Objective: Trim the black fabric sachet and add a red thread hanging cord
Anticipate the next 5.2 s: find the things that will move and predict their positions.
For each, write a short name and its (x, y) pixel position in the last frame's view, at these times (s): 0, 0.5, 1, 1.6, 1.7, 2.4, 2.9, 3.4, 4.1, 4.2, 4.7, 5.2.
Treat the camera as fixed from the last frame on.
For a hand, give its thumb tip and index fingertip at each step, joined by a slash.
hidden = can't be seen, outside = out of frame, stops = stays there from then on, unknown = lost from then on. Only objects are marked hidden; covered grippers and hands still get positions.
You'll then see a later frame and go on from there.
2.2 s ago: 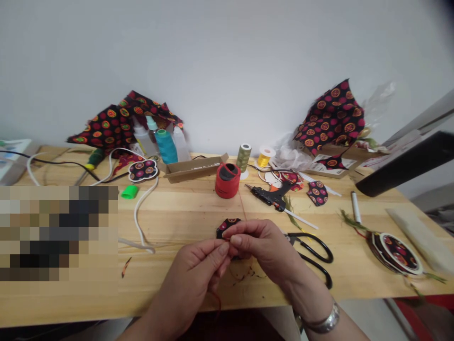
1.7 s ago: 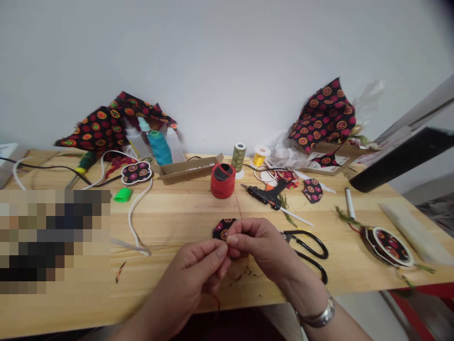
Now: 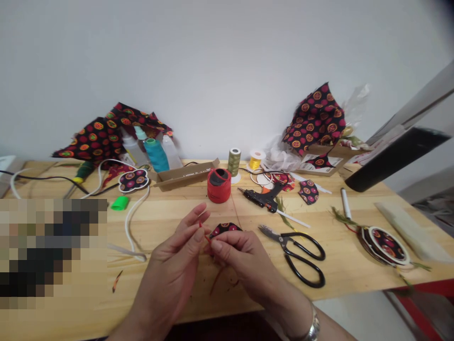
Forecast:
black-handled scissors: (295, 251) (295, 251) (295, 251) (295, 251) (295, 251) (295, 251) (295, 251) (295, 251) (295, 251) (295, 251) (288, 247) (287, 247)
red cord: (211, 256) (186, 228) (219, 247) (218, 249) (218, 249) (214, 249) (213, 252) (202, 280) (213, 246) (212, 244) (212, 242) (215, 244)
left hand: (207, 229)/(208, 224) (196, 230)/(197, 231) (222, 250)/(230, 245) (219, 251)/(231, 245) (219, 251)/(230, 245) (214, 253)/(226, 247) (213, 255)/(226, 250) (206, 241)/(214, 229) (216, 247)/(223, 249) (215, 245)/(221, 248) (214, 241)/(218, 246) (217, 242)/(222, 255)
right hand: (213, 241)/(208, 258) (223, 233)/(226, 248) (222, 241)/(224, 252) (225, 235)/(229, 247) (226, 233)/(230, 245) (226, 237)/(211, 224) (221, 246)/(213, 254) (224, 243)/(219, 254) (263, 231)/(256, 228) (283, 237)/(276, 230) (299, 254)/(288, 236) (295, 256)/(288, 246)

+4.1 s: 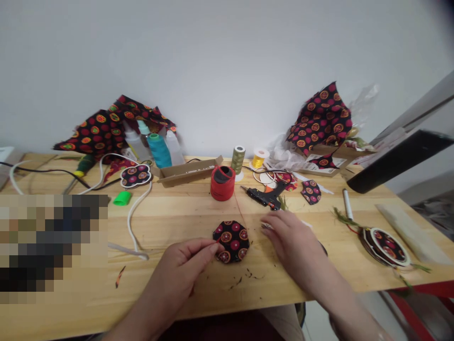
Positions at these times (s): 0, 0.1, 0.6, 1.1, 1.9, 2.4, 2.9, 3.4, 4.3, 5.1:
black-handled scissors: (323, 249) (323, 249) (292, 246) (292, 246) (257, 277) (258, 277) (258, 276) (253, 291) (295, 246) (302, 243)
red cord: (218, 243) (217, 242) (217, 239) (220, 241) (221, 246) (220, 246) (220, 246) (214, 236) (201, 271) (205, 278)
thin red thread: (239, 210) (239, 210) (238, 209) (238, 209) (239, 210) (239, 210) (239, 210) (237, 209) (230, 209) (226, 209)
left hand: (221, 244)/(227, 246) (220, 242)/(225, 246) (219, 238)/(222, 243) (222, 239)/(227, 253) (227, 251)/(236, 255) (228, 253)/(239, 255) (228, 251)/(240, 253) (218, 236)/(222, 234) (210, 230)/(213, 236) (216, 232)/(223, 238)
right hand: (267, 229)/(260, 227) (286, 236)/(280, 229) (302, 254)/(291, 235) (299, 255)/(292, 245) (257, 297)/(263, 296) (259, 293)/(253, 303) (261, 290)/(254, 304) (258, 318)/(269, 322) (296, 248)/(299, 253) (242, 255)/(238, 250)

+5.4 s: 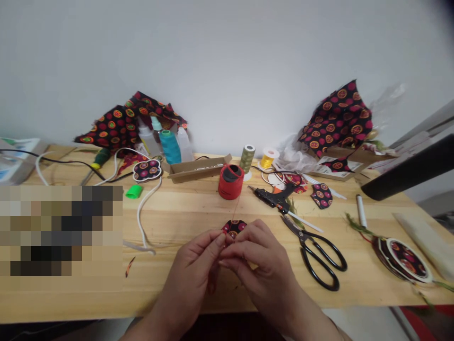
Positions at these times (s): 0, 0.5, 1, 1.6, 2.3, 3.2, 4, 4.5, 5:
red cord: (212, 278) (213, 281) (212, 283) (212, 285) (235, 250) (216, 291) (215, 294) (218, 283) (223, 280)
left hand: (227, 237)/(233, 241) (231, 238)/(235, 255) (231, 242)/(234, 257) (232, 242)/(239, 251) (238, 250)/(240, 266) (232, 245)/(239, 260) (234, 248)/(234, 266) (227, 242)/(239, 248) (231, 244)/(241, 256)
right hand: (225, 255)/(221, 256) (241, 237)/(237, 249) (237, 244)/(235, 245) (237, 241)/(236, 246) (235, 254)/(229, 248) (237, 237)/(239, 246) (232, 250)/(232, 246) (237, 234)/(239, 242) (237, 234)/(240, 242)

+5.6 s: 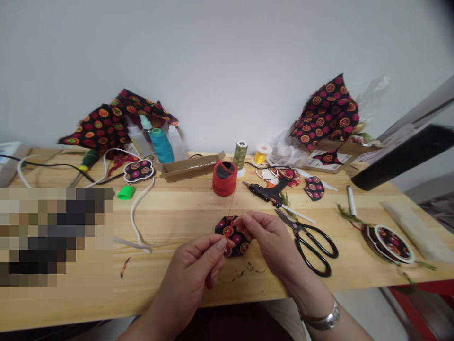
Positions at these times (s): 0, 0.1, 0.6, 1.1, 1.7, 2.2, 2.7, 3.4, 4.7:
red cord: (213, 277) (213, 277) (228, 241) (232, 243) (231, 237) (230, 241) (231, 243) (229, 241) (252, 222)
left hand: (226, 240)/(233, 246) (226, 239)/(233, 246) (231, 249)/(240, 244) (230, 244)/(232, 271) (229, 241)/(231, 264) (227, 245)/(230, 268) (228, 246)/(230, 268) (225, 243)/(228, 267) (216, 234)/(223, 230)
right hand: (241, 215)/(235, 227) (241, 218)/(237, 221) (234, 236)/(229, 241) (239, 229)/(237, 238) (250, 212)/(244, 215) (239, 228)/(233, 229) (241, 226)/(238, 232) (240, 222)/(233, 232) (254, 215)/(257, 224)

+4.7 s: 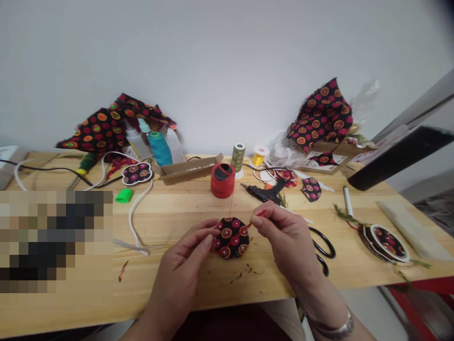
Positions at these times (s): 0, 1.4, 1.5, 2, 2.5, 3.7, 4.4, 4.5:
red cord: (250, 224) (225, 271) (225, 269) (230, 260) (240, 246) (225, 258) (200, 273) (203, 273)
thin red thread: (231, 207) (229, 205) (228, 205) (231, 197) (234, 196) (217, 179) (228, 141) (243, 144)
left hand: (214, 235)/(221, 232) (230, 230)/(236, 236) (232, 225)/(236, 231) (235, 207)/(237, 209) (238, 201)/(238, 204) (216, 198)/(219, 205) (203, 233)/(206, 241) (204, 235)/(207, 244)
right hand: (251, 216)/(254, 226) (223, 300)/(228, 309) (224, 302)/(227, 309) (229, 302)/(237, 295) (252, 250)/(242, 232) (238, 126)/(228, 135) outside unknown

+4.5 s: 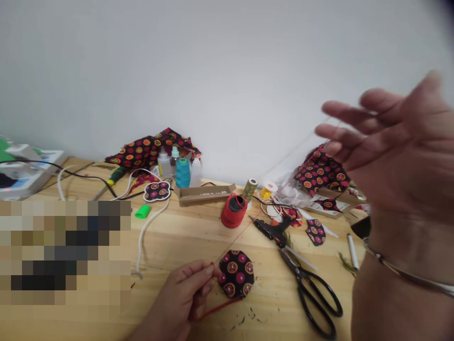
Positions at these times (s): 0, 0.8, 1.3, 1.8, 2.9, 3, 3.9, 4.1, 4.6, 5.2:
black-handled scissors: (305, 283) (305, 283) (305, 283) (305, 283) (307, 284) (307, 286) (282, 312) (283, 312) (278, 313) outside
red cord: (216, 308) (243, 278) (249, 271) (250, 275) (239, 295) (239, 297) (234, 300) (234, 299) (232, 301) (229, 302)
thin red thread: (273, 194) (263, 263) (254, 238) (253, 237) (267, 257) stops
left hand: (221, 266)/(221, 276) (248, 273)/(250, 289) (254, 273)/(253, 296) (252, 269)/(259, 284) (247, 261)/(249, 274) (248, 260)/(249, 274) (248, 269)/(248, 283) (250, 271)/(250, 288) (248, 272)/(249, 292) (236, 260)/(234, 262)
right hand: (399, 86)/(352, 112) (261, 251)/(249, 252) (250, 268)/(246, 266) (248, 264)/(250, 273) (328, 308)/(312, 281) (330, 311)/(314, 283) (273, 334)/outside (272, 331)/(272, 340) (265, 333)/(265, 340) outside

